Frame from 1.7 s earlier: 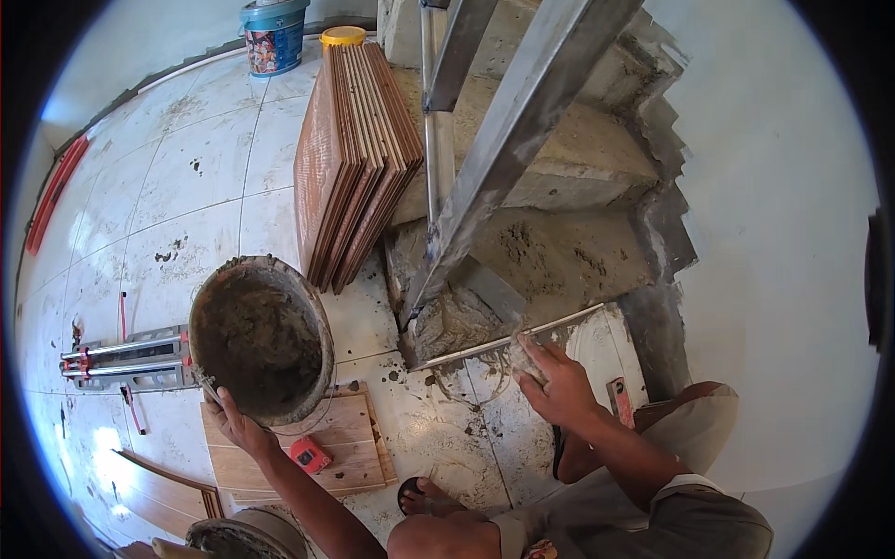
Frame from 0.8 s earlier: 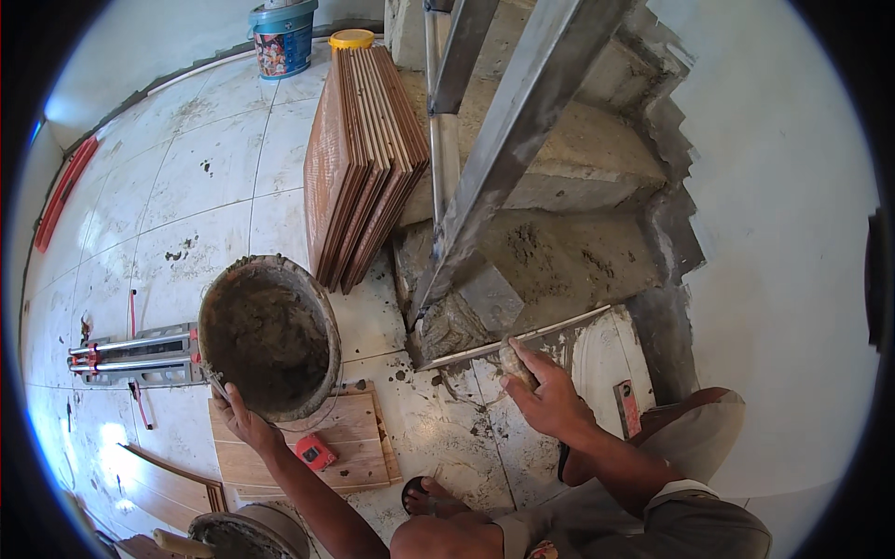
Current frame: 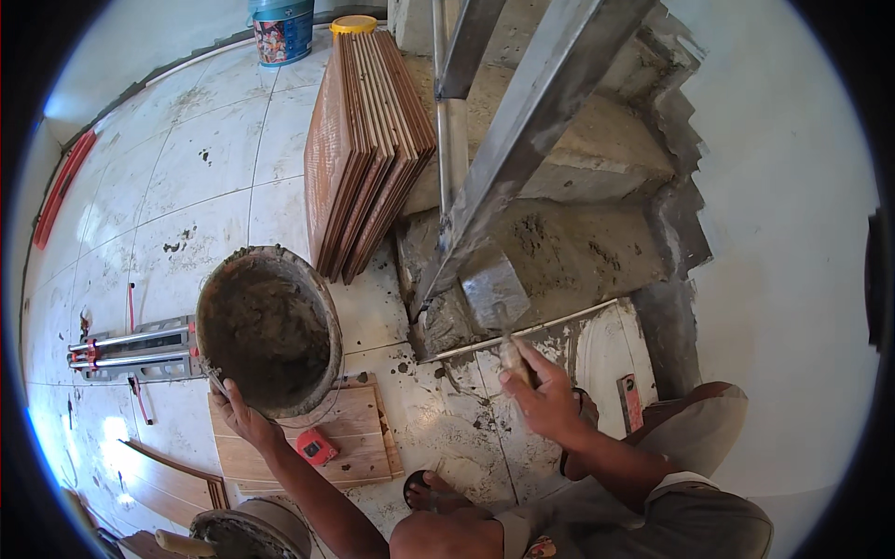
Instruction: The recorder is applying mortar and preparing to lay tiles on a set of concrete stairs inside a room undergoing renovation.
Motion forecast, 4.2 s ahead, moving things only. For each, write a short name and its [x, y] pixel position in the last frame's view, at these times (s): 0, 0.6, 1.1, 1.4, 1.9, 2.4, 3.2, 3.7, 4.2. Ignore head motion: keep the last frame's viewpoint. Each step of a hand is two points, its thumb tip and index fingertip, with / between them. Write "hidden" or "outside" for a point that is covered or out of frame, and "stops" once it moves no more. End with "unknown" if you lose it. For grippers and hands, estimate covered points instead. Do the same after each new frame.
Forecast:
steel trowel with wooden handle: [498, 302] [532, 288] [389, 314] [303, 277] [329, 345] [334, 362] [294, 360] [407, 377] [553, 287]
dark mortar bucket with wire handle: [268, 333] [269, 332] [271, 327] [290, 332] [305, 329] [317, 327] [275, 334] [262, 331] [263, 332]
left hand: [226, 383]/[219, 367] [224, 385]/[216, 368] [225, 365]/[205, 345] [251, 366]/[224, 339] [276, 372]/[247, 346] [285, 367]/[258, 340] [234, 373]/[219, 356] [220, 380]/[216, 361] [214, 382]/[210, 365]
right hand: [506, 374]/[514, 338] [542, 357]/[542, 327] [465, 393]/[450, 352] [343, 315]/[334, 296] [355, 380]/[362, 373] [342, 399]/[346, 390] [324, 393]/[320, 382] [490, 414]/[462, 392] [568, 349]/[567, 315]

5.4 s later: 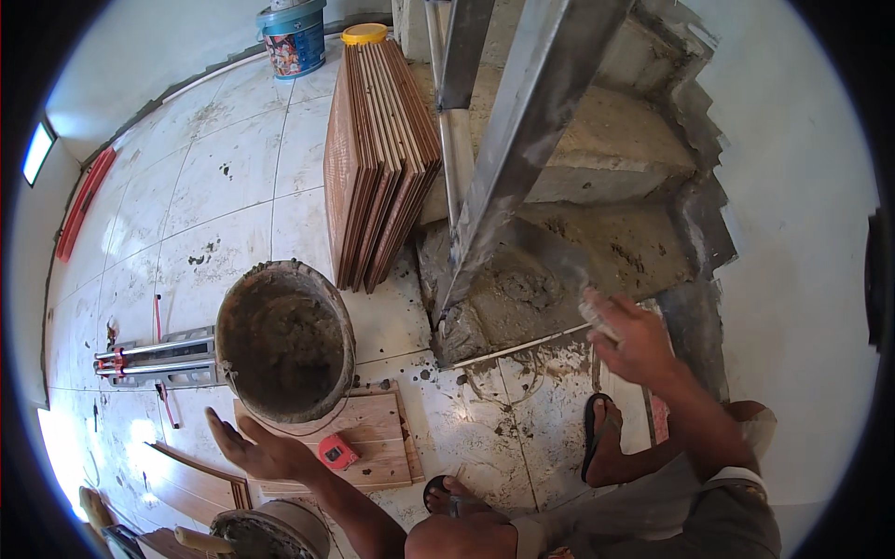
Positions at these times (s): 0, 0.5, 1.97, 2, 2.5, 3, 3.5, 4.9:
steel trowel with wooden handle: [562, 263] [597, 272] [536, 219] [531, 227] [563, 218] [551, 230] [631, 234] [639, 243]
left hand: [246, 415]/[224, 406] [401, 276]/[421, 260] [385, 264]/[398, 231] [376, 264]/[391, 231] [333, 318]/[369, 282] [334, 361]/[360, 325] [331, 389]/[352, 357] [326, 410]/[344, 383]
right hand: [596, 340]/[590, 295] [640, 308]/[620, 292] [590, 240]/[573, 217] [582, 240]/[569, 224] [583, 198]/[608, 203] [587, 218]/[598, 223] [661, 226]/[665, 236] [672, 247]/[668, 248]

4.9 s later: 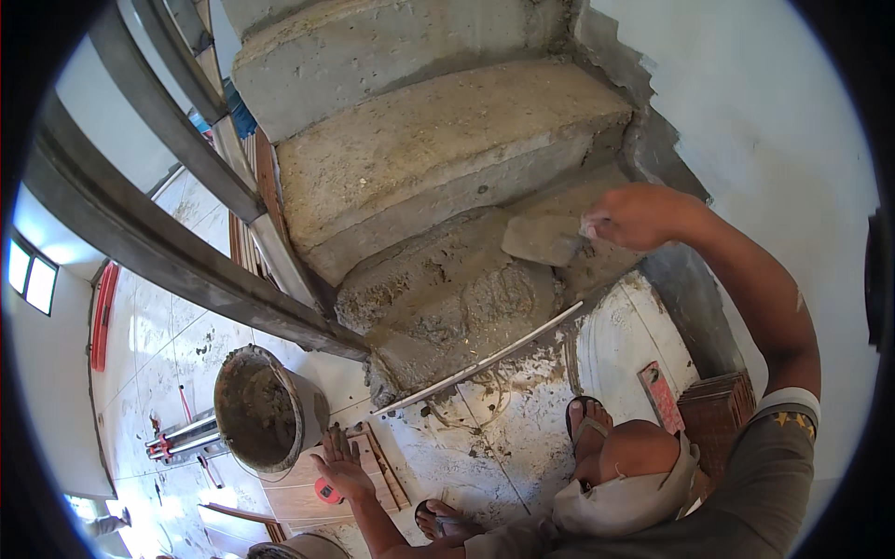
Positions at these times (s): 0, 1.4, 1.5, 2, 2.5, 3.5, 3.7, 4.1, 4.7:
steel trowel with wooden handle: [551, 238] [602, 253] [589, 254] [586, 247] [578, 255] [543, 261] [527, 284] [574, 259] [569, 222]
left hand: [310, 457]/[327, 430] [341, 479]/[333, 468] [340, 483]/[319, 463] [432, 511]/[388, 465] [405, 501]/[370, 456] [412, 492]/[372, 454] unknown
right hand: [592, 230]/[596, 230] [609, 299]/[614, 293] [598, 303]/[603, 292] [594, 295]/[594, 287] [590, 302]/[589, 306] [586, 310]/[586, 290] [583, 337]/[576, 309] [591, 328]/[592, 306] [603, 292]/[606, 258]

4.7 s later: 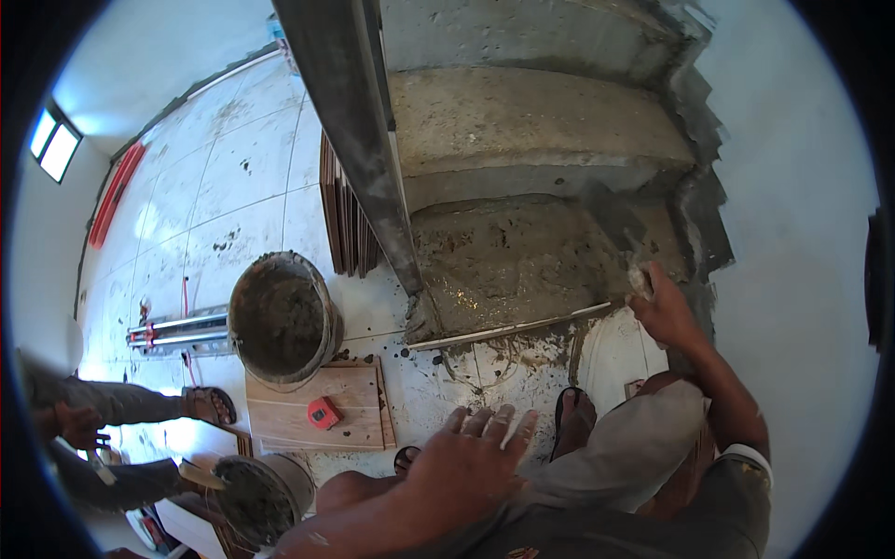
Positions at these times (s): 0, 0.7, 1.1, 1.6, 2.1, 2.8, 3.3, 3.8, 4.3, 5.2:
steel trowel with wooden handle: [624, 235] [619, 317] [575, 329] [508, 322] [478, 330] [489, 314] [481, 328] [478, 338] [475, 335] [467, 337]
left hand: [524, 480]/[531, 414] [550, 495]/[590, 452] [545, 496]/[582, 451] [539, 500]/[574, 450] [538, 498]/[569, 449] [533, 482]/[557, 433] [535, 480]/[560, 434] [529, 479]/[560, 434] [527, 484]/[563, 434] [538, 478]/[574, 417]
right hand: [633, 300]/[642, 274] [604, 350]/[604, 354] [560, 367]/[561, 370] [492, 374]/[497, 370] [475, 399]/[490, 380] [532, 361]/[531, 330] [529, 381]/[521, 352] [525, 388]/[516, 359] [496, 397]/[495, 388] [499, 393]/[499, 376]

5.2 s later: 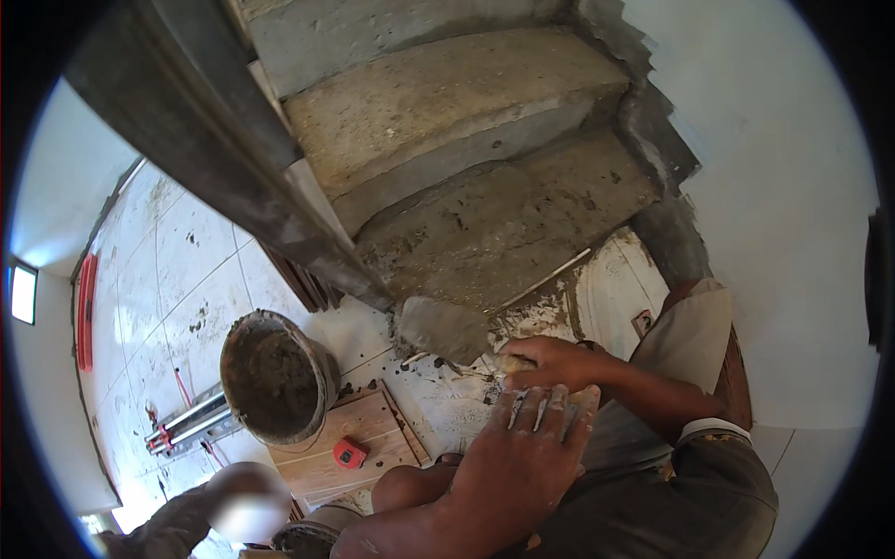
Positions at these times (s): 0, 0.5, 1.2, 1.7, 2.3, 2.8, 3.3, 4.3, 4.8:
steel trowel with wooden handle: [456, 335] [519, 261] [474, 273] [509, 222] [537, 192] [548, 180] [507, 253] [267, 342] [278, 347]
left hand: [574, 459]/[590, 389] [584, 462]/[599, 386] [583, 457]/[598, 384] [593, 449]/[610, 371] [584, 441]/[598, 369] [591, 423]/[596, 368] [596, 467]/[616, 414] [475, 518]/[468, 497] [476, 529]/[464, 505]
right hand: [507, 381]/[502, 362] [549, 312]/[548, 306] [507, 295]/[501, 306] [531, 247]/[527, 259] [538, 211]/[538, 225] [548, 244]/[555, 235] [502, 332]/[504, 326] [296, 359]/[298, 353] [304, 358]/[304, 352]

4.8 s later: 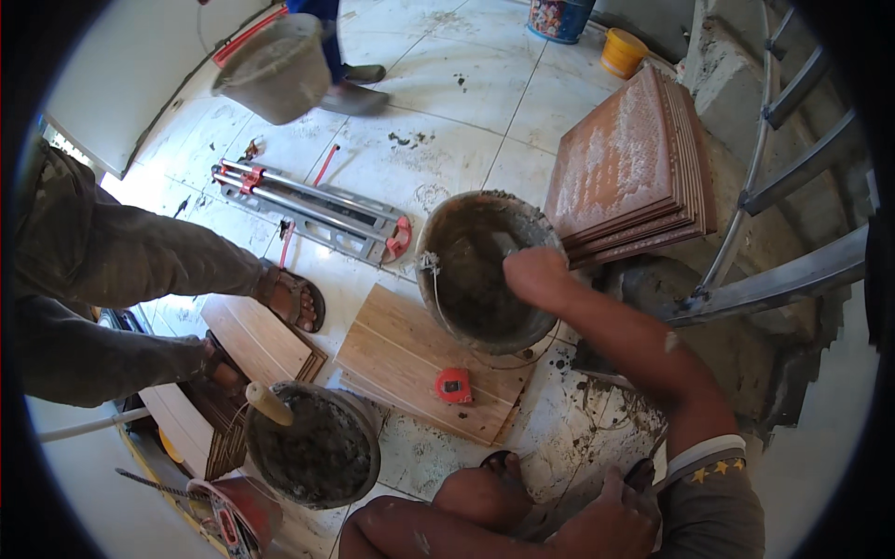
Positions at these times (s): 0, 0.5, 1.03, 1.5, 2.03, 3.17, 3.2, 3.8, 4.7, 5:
steel trowel with wooden handle: [505, 249] [502, 284] [492, 302] [486, 276] [642, 403] [694, 327] [696, 323] [695, 318] [697, 378] [607, 284]
left hand: [630, 540]/[627, 517] [634, 527]/[628, 511] [627, 536]/[621, 526] [625, 549]/[622, 541] [656, 558]/[666, 541] [665, 527]/[689, 489] [665, 527]/[689, 489] [660, 530]/[685, 492] [666, 548]/[666, 539] outside
right hand: [520, 282]/[521, 277] [503, 312]/[517, 309] [483, 306]/[495, 317] [497, 303]/[504, 308] [657, 454]/[651, 456] [681, 378]/[688, 366] [681, 378]/[688, 366] [685, 369]/[693, 359] [657, 420]/[672, 406] [605, 362]/[613, 336]

